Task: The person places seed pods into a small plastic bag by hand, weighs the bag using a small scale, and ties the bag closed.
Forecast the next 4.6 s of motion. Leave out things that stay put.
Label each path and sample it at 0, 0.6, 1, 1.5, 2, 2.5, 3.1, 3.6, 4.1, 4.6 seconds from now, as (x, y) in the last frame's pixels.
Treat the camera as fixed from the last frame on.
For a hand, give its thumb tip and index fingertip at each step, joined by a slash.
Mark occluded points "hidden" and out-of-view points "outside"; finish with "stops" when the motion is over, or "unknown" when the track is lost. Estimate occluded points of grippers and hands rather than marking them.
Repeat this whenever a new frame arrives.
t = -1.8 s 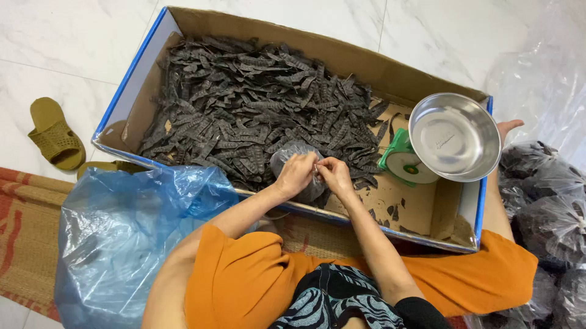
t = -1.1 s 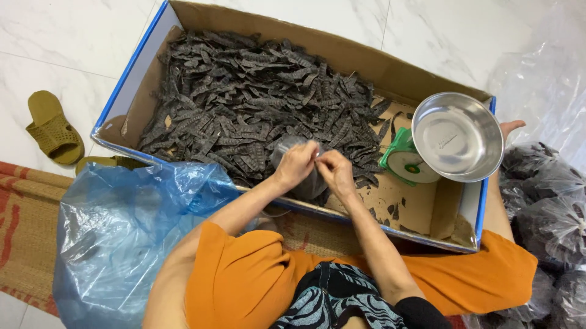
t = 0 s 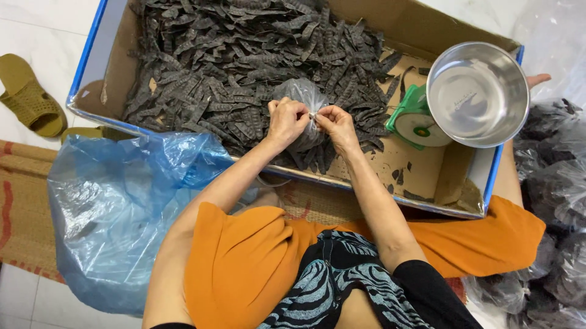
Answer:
knotted clear bag of seed pods: (300, 111) (333, 118) outside outside outside (514, 308) hidden hidden hidden hidden
small open clear plastic bag: hidden hidden hidden hidden hidden hidden hidden hidden (153, 169) (195, 200)
left hand: (307, 115)/(305, 116) (282, 103)/(280, 93) (279, 104)/(277, 95) (275, 105)/(274, 96) (273, 106)/(273, 95) (278, 104)/(276, 94) (276, 130)/(278, 136) (188, 176)/(178, 167) (160, 159)/(157, 152) (199, 181)/(201, 174)
right hand: (317, 115)/(317, 113) (343, 120)/(343, 120) outside outside outside outside (530, 225)/(539, 232) (412, 172)/(416, 166) (380, 176)/(384, 168) (320, 187)/(318, 169)

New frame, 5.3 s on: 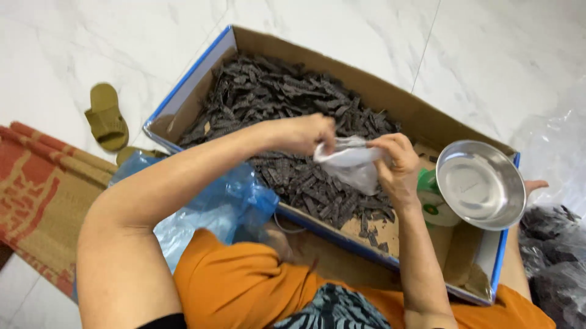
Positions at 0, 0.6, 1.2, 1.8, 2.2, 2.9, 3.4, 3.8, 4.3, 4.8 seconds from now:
small open clear plastic bag: (352, 164) (329, 151) (311, 179) (316, 190) (316, 190) (316, 191) (317, 188) (322, 180) (319, 188) (319, 192)
handful of dark seed pods: hidden hidden hidden hidden hidden (330, 148) (333, 146) (344, 142) (317, 190) hidden
left hand: (319, 149)/(327, 152) (307, 150)/(310, 116) (299, 184)/(303, 165) (279, 183)/(292, 168) (278, 186)/(293, 169) (279, 186)/(294, 170) (282, 182)/(297, 163) (295, 185)/(306, 161) (291, 194)/(303, 170) (289, 196)/(301, 166)
right hand: (374, 158)/(370, 145) (300, 181)/(302, 178) (302, 206)/(319, 171) (340, 161)/(346, 152) (350, 157)/(351, 147) (331, 157)/(334, 143) (339, 154)/(346, 148) (330, 154)/(330, 154) (320, 201)/(321, 187) (330, 160)/(337, 143)

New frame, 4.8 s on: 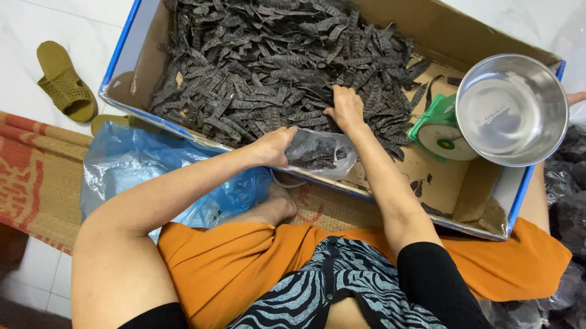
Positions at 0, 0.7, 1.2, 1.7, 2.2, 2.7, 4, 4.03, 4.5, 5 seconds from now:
handful of dark seed pods: hidden hidden hidden hidden (320, 73) (348, 88) hidden hidden hidden hidden
right hand: (328, 112)/(335, 90) (337, 111)/(333, 108) (344, 106)/(342, 99) (336, 96)/(335, 86) (320, 81)/(318, 78) (331, 119)/(335, 111) (364, 171)/(364, 167) (367, 165)/(367, 160) (366, 116)/(364, 112) (365, 103)/(396, 97)

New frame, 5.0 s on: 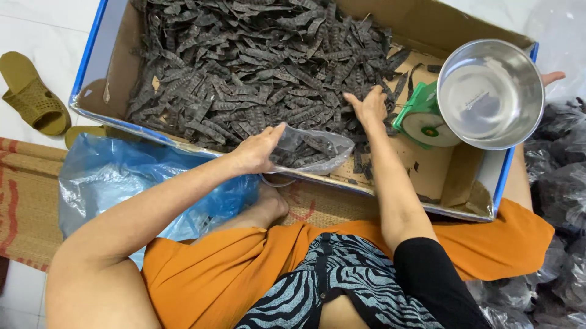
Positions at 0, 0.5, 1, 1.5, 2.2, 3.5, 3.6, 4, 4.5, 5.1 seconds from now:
handful of dark seed pods: hidden hidden hidden hidden (362, 67) (364, 73) (357, 81) (297, 148) hidden hidden
right hand: (345, 97)/(375, 89) (352, 97)/(383, 80) (366, 103)/(374, 92) (349, 92)/(359, 87) (348, 73)/(353, 71) (351, 81)/(353, 82) (340, 92)/(344, 89) (307, 157)/(302, 145) (343, 102)/(344, 96) (301, 85)/(299, 70)

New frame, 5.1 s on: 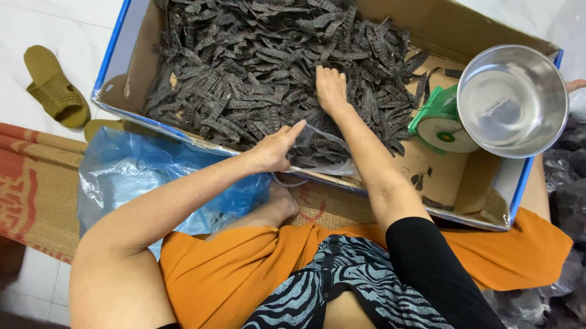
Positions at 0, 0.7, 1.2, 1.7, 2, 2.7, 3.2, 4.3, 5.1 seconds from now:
handful of dark seed pods: hidden (372, 100) (369, 107) (309, 149) hidden hidden hidden hidden hidden
handful of dark seed pods: hidden hidden hidden hidden hidden hidden (349, 83) (310, 142) hidden
right hand: (320, 87)/(319, 72) (370, 111)/(377, 106) (363, 117)/(370, 111) (312, 160)/(310, 145) (355, 116)/(351, 115) (371, 116)/(376, 110) (340, 93)/(357, 89) (321, 157)/(314, 144) (350, 110)/(355, 103)

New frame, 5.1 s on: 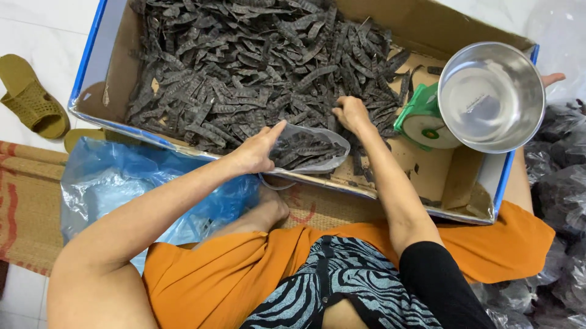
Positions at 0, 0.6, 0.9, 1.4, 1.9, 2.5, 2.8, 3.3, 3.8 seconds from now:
small open clear plastic bag: (309, 150) (307, 149) (308, 148) (308, 148) (299, 152) (302, 147) (304, 148) (296, 146) (304, 150)
handful of dark seed pods: hidden hidden (346, 87) (356, 93) (294, 136) hidden hidden hidden hidden
left hand: (271, 168)/(283, 120) (270, 167)/(282, 119) (271, 167)/(283, 120) (272, 167)/(284, 119) (273, 165)/(283, 117) (267, 162)/(285, 120) (259, 154)/(283, 116) stops
right hand: (333, 110)/(338, 102) (318, 76)/(319, 74) (339, 100)/(347, 97) (350, 102)/(354, 96) (300, 147)/(302, 143) (321, 154)/(326, 146) (329, 176)/(340, 167) (317, 166)/(312, 159) (355, 147)/(353, 136)

